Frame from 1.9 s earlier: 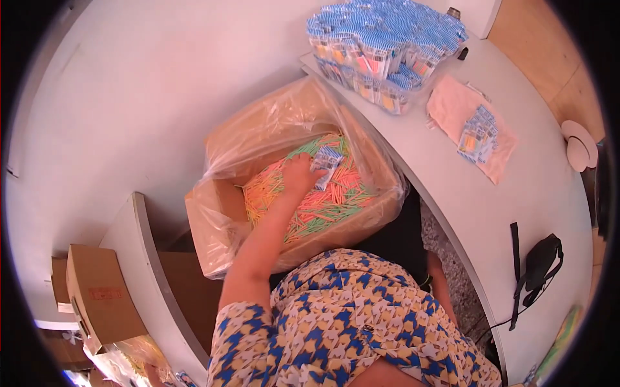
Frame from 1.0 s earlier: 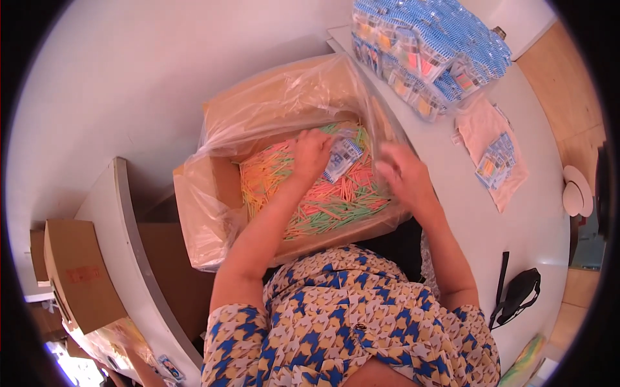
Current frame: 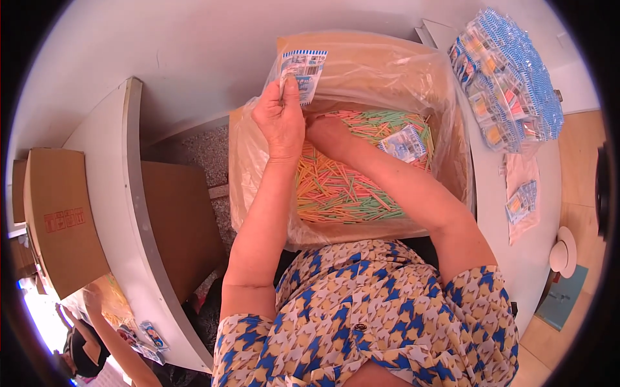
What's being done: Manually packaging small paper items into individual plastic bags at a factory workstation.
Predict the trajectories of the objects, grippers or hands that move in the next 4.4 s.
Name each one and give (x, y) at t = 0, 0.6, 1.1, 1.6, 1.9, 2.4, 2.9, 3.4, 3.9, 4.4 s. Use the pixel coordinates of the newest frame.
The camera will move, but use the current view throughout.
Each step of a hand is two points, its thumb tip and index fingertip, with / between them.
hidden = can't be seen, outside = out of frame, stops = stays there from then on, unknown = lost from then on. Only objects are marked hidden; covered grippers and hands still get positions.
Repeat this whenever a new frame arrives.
small blue printed plastic bag: (301, 75) (299, 76) (310, 78) (358, 112) (411, 149) (421, 173) (410, 149) (410, 153) (416, 150) (407, 153)
bundle of yellow sticks: hidden hidden (336, 115) (417, 110) (437, 118) (418, 139) (443, 133) (449, 143) (443, 136) hidden
left hand: (292, 81)/(296, 85) (297, 79)/(301, 80) (300, 80)/(304, 81) (346, 109)/(352, 109) (400, 146)/(406, 143) (410, 172)/(416, 166) (401, 150)/(405, 146) (405, 150)/(412, 142) (408, 153)/(415, 147) (394, 162)/(397, 161)
right hand: (315, 135)/(312, 133) (302, 128)/(297, 117) (327, 111)/(327, 114) (416, 97)/(403, 99) (442, 107)/(426, 101) (416, 138)/(407, 129) (444, 114)/(446, 124) (448, 118)/(449, 129) (437, 118)/(442, 128) (413, 164)/(428, 136)

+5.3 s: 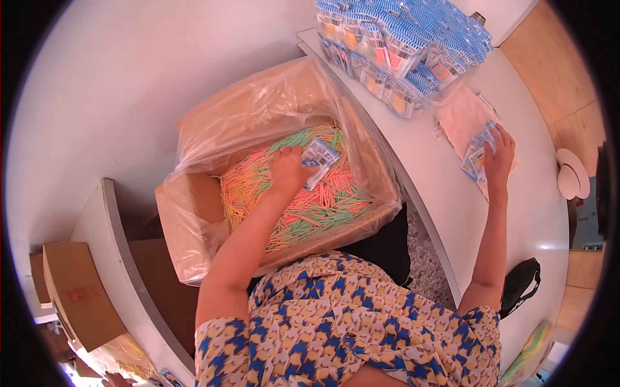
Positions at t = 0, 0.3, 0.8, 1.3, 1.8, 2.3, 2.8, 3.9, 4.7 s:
small blue printed plastic bag: (320, 159) (315, 155) (316, 153) (286, 137) (184, 148) (189, 147) (183, 148) (258, 191) (296, 186)
bundle of yellow sticks: hidden hidden hidden hidden hidden hidden (248, 176) (267, 143) (288, 152)
left hand: (309, 166)/(300, 153) (303, 160)/(297, 153) (310, 152)/(312, 155) (276, 144)/(275, 149) (186, 153)/(192, 152) (191, 152)/(196, 151) (187, 153)/(193, 150) (251, 185)/(258, 182) (284, 185)/(291, 179)
right hand: (489, 143)/(491, 129) (461, 149)/(462, 134) (328, 150)/(331, 141) (328, 149)/(335, 144) (255, 182)/(255, 181) (227, 182)/(222, 178) (247, 183)/(249, 187) (263, 125)/(252, 144) (279, 152)/(275, 147)

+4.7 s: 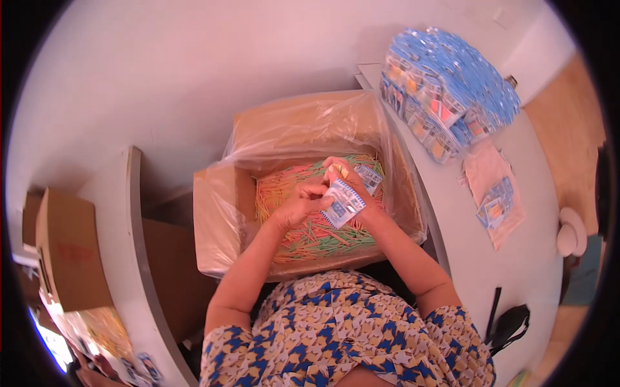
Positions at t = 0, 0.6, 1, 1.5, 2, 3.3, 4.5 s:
small blue printed plastic bag: (342, 203) (368, 204) (358, 187) (359, 187) (363, 186) (492, 219) (492, 219)
small blue printed plastic bag: hidden hidden hidden hidden hidden (352, 178) (262, 156)
bundle of yellow sticks: (339, 172) (346, 177) (375, 206) (370, 180) (351, 190) hidden hidden
left hand: (330, 200)/(337, 196) (344, 203)/(346, 200) (336, 193)/(337, 192) (337, 195)/(339, 188) (340, 193)/(346, 190) (347, 183)/(342, 176) (254, 158)/(260, 159)
right hand: (333, 170)/(327, 164) (330, 178)/(338, 177) (367, 194)/(374, 194) (359, 162)/(367, 169) (352, 168)/(358, 165) (466, 205)/(468, 200) (251, 185)/(243, 179)

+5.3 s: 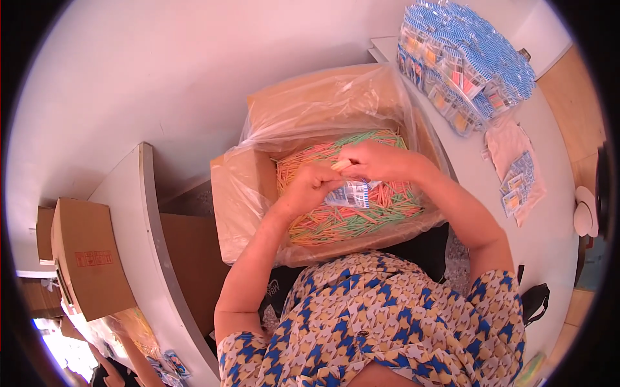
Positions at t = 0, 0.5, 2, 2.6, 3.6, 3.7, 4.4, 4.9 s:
small blue printed plastic bag: (349, 193) (370, 171) (511, 174) (512, 189) (507, 192) stops
small blue printed plastic bag: hidden hidden (376, 166) (373, 161) (349, 145) (317, 135) (293, 131) (263, 150)
bundle of yellow sticks: (342, 165) (386, 194) hidden hidden hidden hidden hidden hidden
left hand: (338, 187)/(342, 185) (355, 176)/(359, 173) (351, 185)/(353, 177) (364, 163)/(356, 152) (342, 146)/(346, 146) (308, 139)/(313, 141) (286, 132)/(293, 127) (257, 150)/(263, 146)
right hand: (348, 176)/(348, 172) (383, 184)/(391, 188) (510, 175)/(514, 164) (521, 182)/(527, 172) (362, 143)/(366, 145) (338, 155)/(342, 157) (300, 155)/(296, 149) (282, 182)/(281, 174)

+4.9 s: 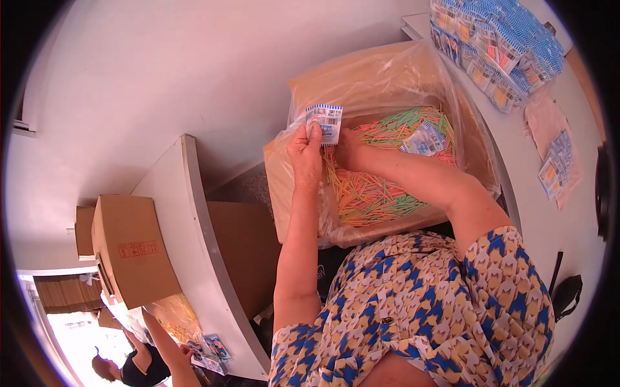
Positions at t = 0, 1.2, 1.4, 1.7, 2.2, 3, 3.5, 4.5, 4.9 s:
small blue printed plastic bag: (324, 125) (363, 136) (367, 139) (375, 142) (358, 168) (351, 178) (401, 170) (374, 151) (389, 179)
bundle of yellow sticks: hidden (347, 125) (353, 124) (358, 124) (337, 150) (340, 154) (387, 143) (350, 136) (372, 151)
left hand: (317, 126)/(323, 122) (363, 131)/(369, 133) (369, 134)/(375, 135) (374, 140)/(377, 144) (347, 167)/(351, 166) (347, 173)/(351, 168) (394, 168)/(395, 164) (361, 148)/(364, 141) (381, 171)/(384, 166)
right hand: (339, 160)/(337, 152) (381, 157)/(358, 119) (364, 154)/(351, 111) (371, 151)/(354, 117) (527, 137)/(551, 107) unknown

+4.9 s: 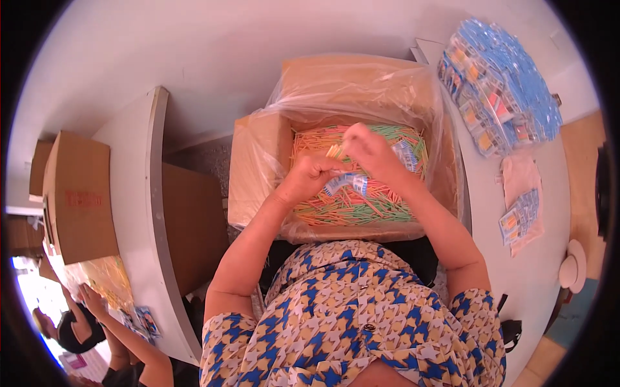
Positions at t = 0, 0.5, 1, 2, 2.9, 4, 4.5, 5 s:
small blue printed plastic bag: (347, 184) (351, 170) (362, 153) (371, 150) (516, 215) (514, 219) hidden hidden
bundle of yellow sticks: (336, 152) (380, 201) (397, 154) hidden hidden hidden hidden hidden
left hand: (339, 174)/(344, 170) (342, 167)/(347, 167) (352, 157)/(358, 152) (362, 160)/(368, 159) (387, 180)/(392, 172) (493, 232)/(514, 205) (502, 233)/(522, 201) (502, 233)/(520, 207)
right hand: (344, 146)/(350, 149) (370, 197)/(376, 194) (393, 126)/(395, 140) (373, 162)/(376, 135) (517, 217)/(523, 210) (529, 206)/(532, 202) (528, 218)/(526, 214) (512, 237)/(537, 217)

